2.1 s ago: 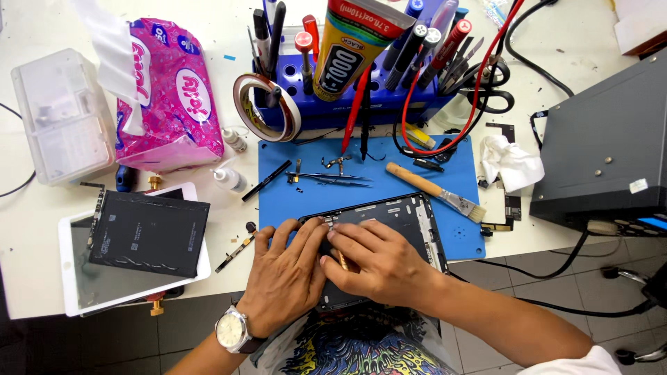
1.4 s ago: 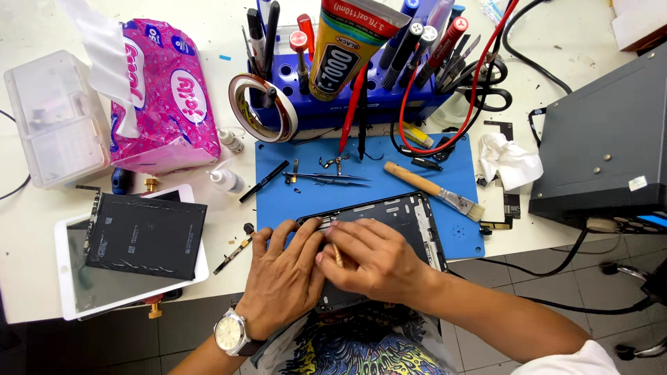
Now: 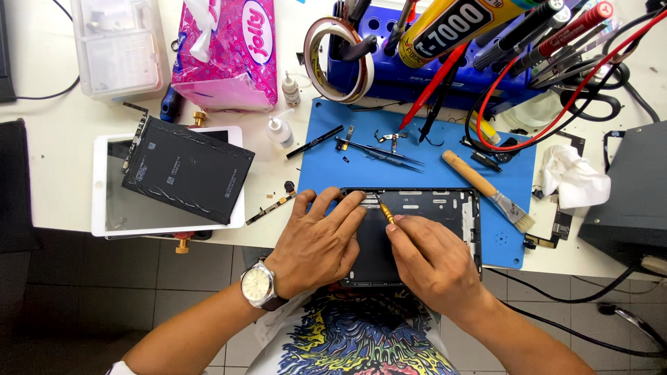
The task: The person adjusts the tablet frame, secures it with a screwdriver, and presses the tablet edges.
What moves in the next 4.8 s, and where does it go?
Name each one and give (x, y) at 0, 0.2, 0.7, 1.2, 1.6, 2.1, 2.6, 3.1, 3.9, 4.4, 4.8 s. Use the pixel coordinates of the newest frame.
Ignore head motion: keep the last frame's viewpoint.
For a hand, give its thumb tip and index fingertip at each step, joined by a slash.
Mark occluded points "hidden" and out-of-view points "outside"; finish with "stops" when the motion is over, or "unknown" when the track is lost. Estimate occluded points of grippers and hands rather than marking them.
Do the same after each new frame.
gold precision screwdriver: (394, 223) (394, 223) (393, 222) (394, 222) (395, 222) (397, 222) (404, 220) (425, 220) stops
left hand: (353, 234)/(359, 215) (354, 234)/(359, 213) (354, 233)/(359, 214) (354, 234)/(359, 213) (354, 233)/(358, 214) (355, 232)/(359, 213) (350, 233)/(364, 209) (374, 225)/(368, 209) (368, 218)/(367, 215) stops
right hand: (395, 235)/(390, 228) (394, 235)/(391, 230) (393, 236)/(391, 231) (394, 236)/(393, 228) (394, 235)/(396, 226) (396, 234)/(398, 223) (400, 226)/(402, 216) (433, 216)/(437, 203) stops

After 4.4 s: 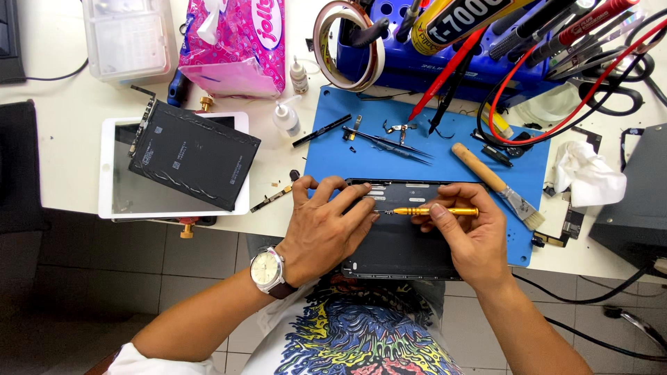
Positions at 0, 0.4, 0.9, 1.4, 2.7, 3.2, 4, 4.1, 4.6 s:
dark tablet back frame: (414, 229) (413, 229) (413, 229) (412, 229) (413, 229) (414, 229) (420, 231) (420, 232) (426, 237)
gold precision screwdriver: (429, 211) (427, 212) (429, 212) (429, 211) (429, 212) (445, 208) (445, 207) (447, 208) (477, 208)
left hand: (372, 210)/(371, 205) (371, 208)/(371, 207) (371, 209)/(370, 209) (373, 209)/(372, 205) (373, 208)/(371, 206) (371, 205)/(376, 194) (376, 180)/(369, 180) (376, 180)/(369, 181) (372, 184)/(368, 189)
right hand: (437, 207)/(443, 192) (437, 207)/(443, 191) (438, 206)/(443, 191) (439, 205)/(443, 190) (439, 206)/(444, 192) (457, 202)/(461, 188) (455, 202)/(460, 189) (457, 202)/(463, 189) (484, 204)/(493, 191)

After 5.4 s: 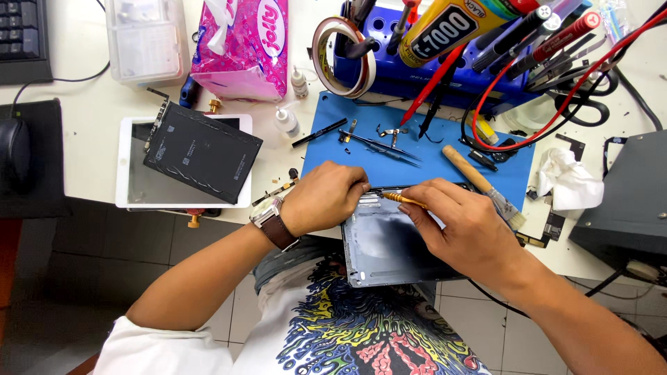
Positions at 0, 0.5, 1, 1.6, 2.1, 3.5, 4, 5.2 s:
gold precision screwdriver: (415, 203) (411, 202) (407, 203) hidden hidden hidden hidden (430, 198)
left hand: (361, 185)/(362, 190) (361, 185)/(361, 193) (361, 185)/(361, 193) (359, 185)/(358, 193) (358, 184)/(355, 196) (355, 178)/(349, 202) (359, 182)/(347, 200) (360, 190)/(361, 195)
right hand: (404, 200)/(398, 199) (401, 201)/(398, 196) (399, 202)/(391, 197) (382, 202)/(380, 198) (384, 198)/(363, 192) (380, 203)/(349, 187) (381, 205)/(360, 190) (424, 198)/(424, 181)

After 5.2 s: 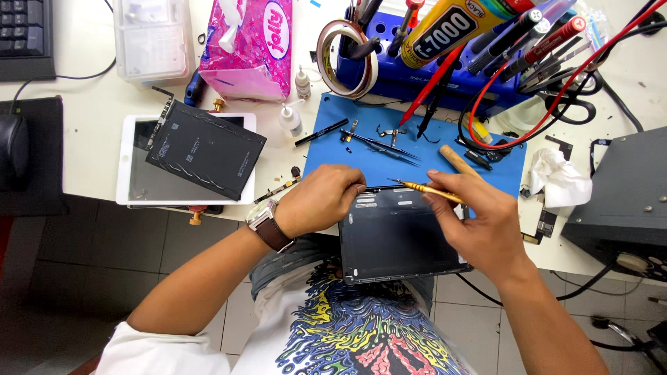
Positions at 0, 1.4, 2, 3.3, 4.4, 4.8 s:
dark tablet back frame: (410, 230) (397, 229) (403, 224) (405, 234) (412, 243) (430, 261)
gold precision screwdriver: (431, 191) (424, 169) stops
left hand: (361, 187)/(362, 193) (356, 198)/(350, 202) (350, 213)/(354, 200) (352, 232)/(352, 228) (357, 249)/(364, 230) (386, 287)/(389, 271)
right hand: (424, 193)/(425, 176) (365, 204)/(371, 196) (374, 213)/(388, 209) (374, 234)/(390, 227) (382, 250)/(407, 238) (405, 296)/(446, 298)

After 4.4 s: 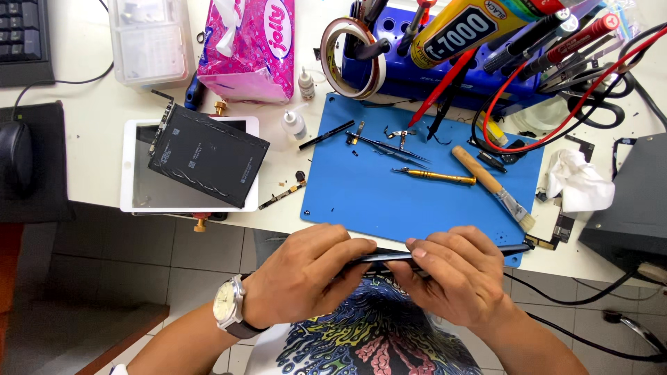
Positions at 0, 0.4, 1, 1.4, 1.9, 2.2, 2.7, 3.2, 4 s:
dark tablet back frame: (422, 260) (441, 282) (442, 286) (427, 267) (420, 264) (418, 264) (418, 266) (415, 265) (408, 278)
left hand: (365, 266)/(372, 247) (395, 310)/(398, 292) (395, 314)/(403, 296) (384, 276)/(391, 260) (378, 266)/(387, 260) (377, 261)/(390, 257) (381, 260)/(390, 254) (382, 249)/(391, 242) (367, 229)/(383, 210)
right hand: (390, 265)/(417, 255) (414, 314)/(458, 322) (418, 317)/(460, 326) (405, 273)/(415, 259) (403, 264)/(408, 254) (403, 259)/(412, 256) (399, 256)/(409, 254) (399, 243)/(407, 243) (390, 221)/(388, 223)

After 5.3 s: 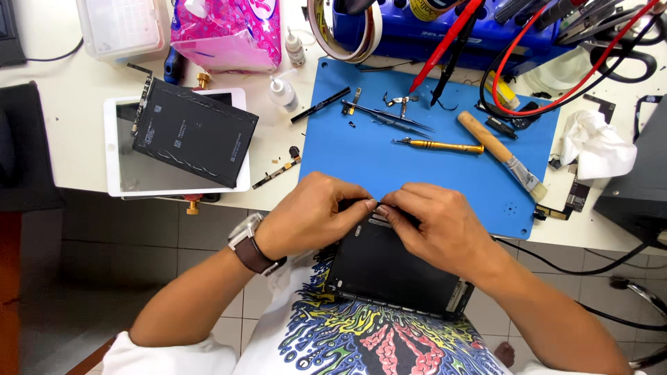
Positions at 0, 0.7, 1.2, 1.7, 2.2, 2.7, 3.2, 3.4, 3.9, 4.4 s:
dark tablet back frame: (404, 260) (402, 262) (406, 263) (416, 256) (426, 251) (422, 237) (430, 223) (436, 236) (440, 257) (478, 266)
left hand: (367, 202)/(374, 206) (365, 208)/(368, 207) (363, 197)/(368, 202) (366, 184)/(376, 181) (373, 187)/(378, 192) (375, 179)/(375, 183) (383, 200)/(395, 186) (385, 230)/(402, 216) (388, 260)/(374, 265) (392, 310)/(385, 299)
right hand: (387, 205)/(383, 209) (391, 210)/(389, 211) (389, 204)/(385, 204) (398, 190)/(387, 181) (396, 190)/(389, 191) (412, 186)/(395, 178) (407, 213)/(414, 199) (415, 228)/(415, 217) (410, 256)/(410, 251) (442, 305)/(440, 293)

